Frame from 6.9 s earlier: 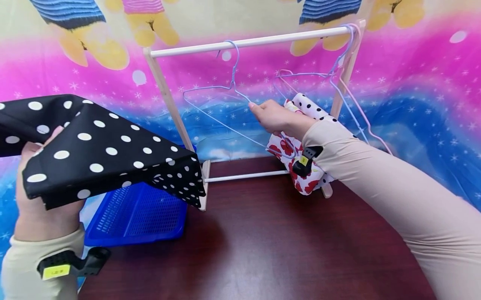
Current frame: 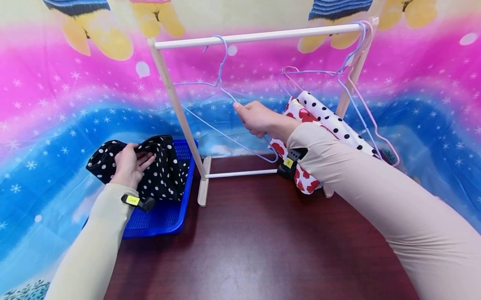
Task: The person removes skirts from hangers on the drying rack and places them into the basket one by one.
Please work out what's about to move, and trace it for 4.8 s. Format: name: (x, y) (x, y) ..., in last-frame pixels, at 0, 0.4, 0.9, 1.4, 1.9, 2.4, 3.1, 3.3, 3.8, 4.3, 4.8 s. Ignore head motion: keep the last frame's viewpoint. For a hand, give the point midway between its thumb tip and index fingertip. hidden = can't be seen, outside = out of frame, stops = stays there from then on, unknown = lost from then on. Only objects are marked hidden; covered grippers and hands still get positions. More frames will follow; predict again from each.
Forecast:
black skirt with white polka dots: (150, 171) (152, 169) (153, 169) (154, 169) (158, 169) (161, 169) (164, 171) (165, 171) (168, 169) (165, 172) (167, 167)
blue wire hanger: (220, 99) (218, 99) (216, 100) (211, 101) (204, 102) (198, 103) (195, 105) (194, 104) stops
left hand: (138, 145) (140, 144) (143, 143) (145, 144) (149, 144) (150, 146) (154, 149) (155, 149) (160, 151) (163, 155) (170, 163)
right hand: (243, 112) (240, 113) (234, 114) (228, 116) (220, 118) (214, 119) (208, 121) (207, 122) (204, 122) stops

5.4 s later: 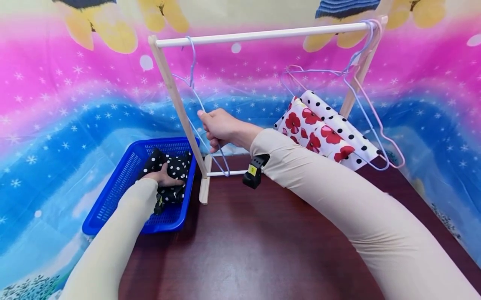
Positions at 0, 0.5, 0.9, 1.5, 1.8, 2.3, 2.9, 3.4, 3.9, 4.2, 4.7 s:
black skirt with white polka dots: (171, 172) (171, 176) (174, 179) (171, 177) (171, 177) (168, 185) (167, 193) stops
blue wire hanger: (194, 103) (191, 104) (190, 103) (184, 103) (183, 103) (185, 103) stops
left hand: (175, 173) (177, 179) (178, 182) (178, 184) (178, 183) (174, 170) (178, 152) (188, 155) (203, 167) (209, 176) (229, 189)
right hand: (204, 121) (199, 121) (196, 121) (186, 125) (185, 126) (188, 126) (210, 116) (233, 122) (252, 137) (268, 143) (293, 146)

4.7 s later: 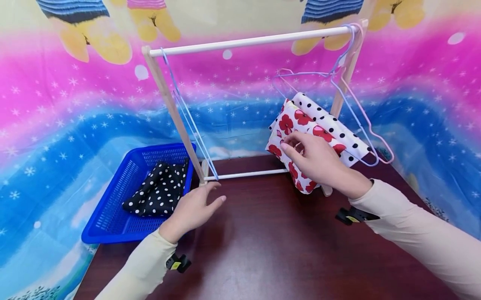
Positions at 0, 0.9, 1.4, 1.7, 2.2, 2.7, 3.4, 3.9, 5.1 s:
white skirt with red flowers: (302, 133) (302, 133) (302, 133) (302, 133) (302, 133) (303, 146) (301, 146) (295, 143) (284, 143)
blue wire hanger: (331, 88) (331, 88) (331, 88) (331, 88) (331, 88) (331, 87) (330, 88) (325, 87) (310, 88)
left hand: (225, 191) (256, 195) (270, 194) (276, 196) (283, 197) (288, 197) (287, 189) (284, 187) (268, 184)
right hand: (285, 146) (335, 126) (361, 109) (361, 112) (354, 113) (351, 118) (354, 120) (350, 122) (332, 126)

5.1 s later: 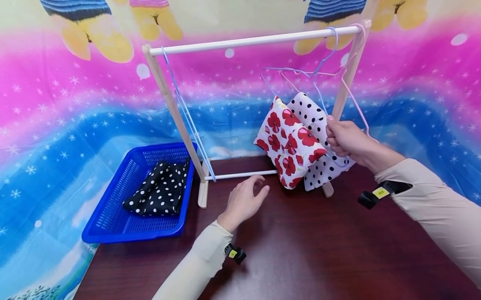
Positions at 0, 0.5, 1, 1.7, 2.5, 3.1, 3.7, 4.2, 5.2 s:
white skirt with red flowers: (289, 143) (284, 143) (277, 143) (269, 144) (262, 145) (254, 146) (248, 147) (244, 148) (234, 152)
blue wire hanger: (313, 88) (305, 88) (297, 90) (287, 91) (278, 91) (269, 92) (260, 94) (253, 95) (240, 98)
left hand: (269, 184) (263, 182) (259, 181) (250, 178) (245, 175) (242, 172) (238, 172) (238, 173) (230, 168)
right hand: (334, 126) (328, 126) (320, 127) (310, 128) (300, 130) (292, 131) (284, 132) (276, 134) (266, 136)

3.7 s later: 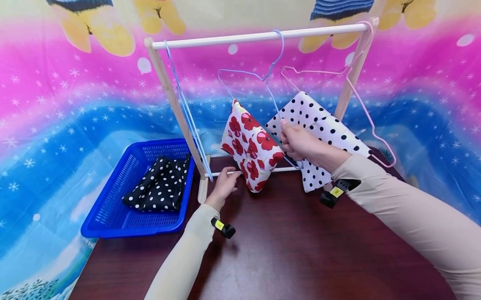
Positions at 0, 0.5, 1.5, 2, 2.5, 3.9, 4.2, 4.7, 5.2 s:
white skirt with red flowers: (250, 145) (246, 146) (235, 150) (237, 151) (232, 155) (235, 161) (232, 164) (227, 168) (221, 170)
blue wire hanger: (265, 92) (257, 93) (243, 95) (246, 94) (245, 94) (246, 94) (243, 95) stops
left hand: (239, 170) (239, 170) (231, 165) (224, 169) (222, 166) (218, 168) (215, 172) (208, 175) (200, 178)
right hand: (287, 131) (280, 132) (269, 134) (273, 134) (272, 134) (276, 130) stops

